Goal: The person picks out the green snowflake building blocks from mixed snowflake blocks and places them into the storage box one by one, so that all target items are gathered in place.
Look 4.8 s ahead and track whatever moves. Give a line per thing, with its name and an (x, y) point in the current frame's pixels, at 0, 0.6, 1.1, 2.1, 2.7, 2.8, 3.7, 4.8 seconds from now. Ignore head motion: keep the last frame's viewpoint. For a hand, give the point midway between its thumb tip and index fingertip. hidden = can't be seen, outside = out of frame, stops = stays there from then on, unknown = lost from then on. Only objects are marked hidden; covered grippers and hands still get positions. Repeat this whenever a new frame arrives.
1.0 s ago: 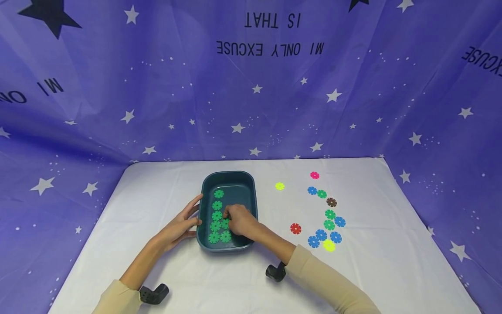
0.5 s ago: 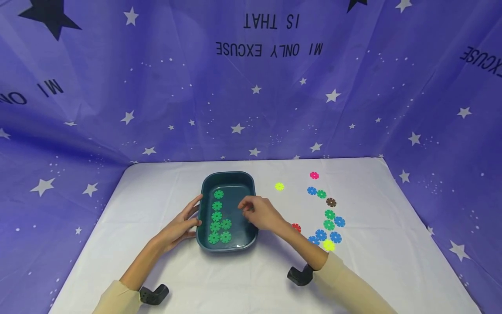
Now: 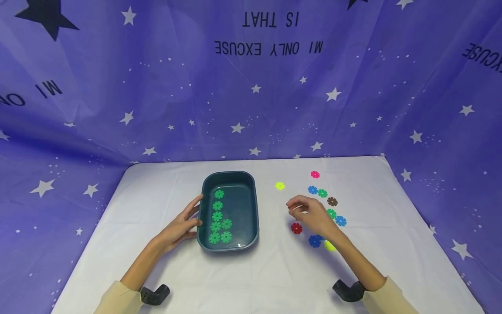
green snowflake block: (330, 224) (330, 224) (330, 224) (312, 219) (259, 206) (253, 206) (224, 208) (227, 213)
right hand: (288, 212) (328, 221) (330, 226) (313, 216) (260, 204) (253, 204) (225, 205) (228, 210)

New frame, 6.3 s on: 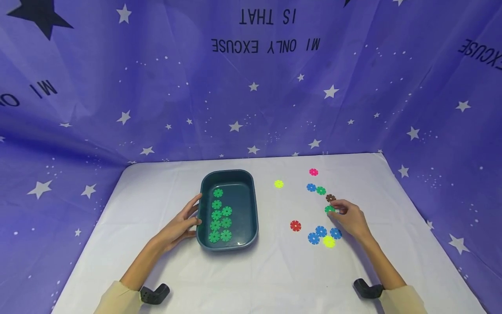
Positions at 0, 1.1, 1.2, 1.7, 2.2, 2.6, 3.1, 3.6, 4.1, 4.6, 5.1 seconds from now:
green snowflake block: (329, 210) (329, 209) (327, 207) (295, 197) (242, 190) (224, 193) (224, 198) (226, 200) stops
right hand: (331, 209) (328, 210) (328, 208) (296, 196) (243, 190) (224, 191) (225, 196) (227, 197) (227, 198) (236, 186) (294, 180)

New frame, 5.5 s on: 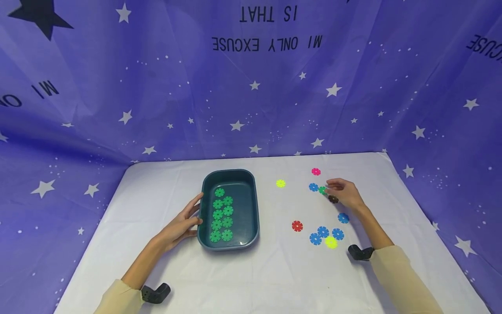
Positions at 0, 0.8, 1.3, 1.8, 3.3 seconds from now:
green snowflake block: (323, 190) (325, 189) (292, 179) (243, 178) (229, 191)
right hand: (326, 187) (326, 187) (293, 177) (243, 175) (231, 191)

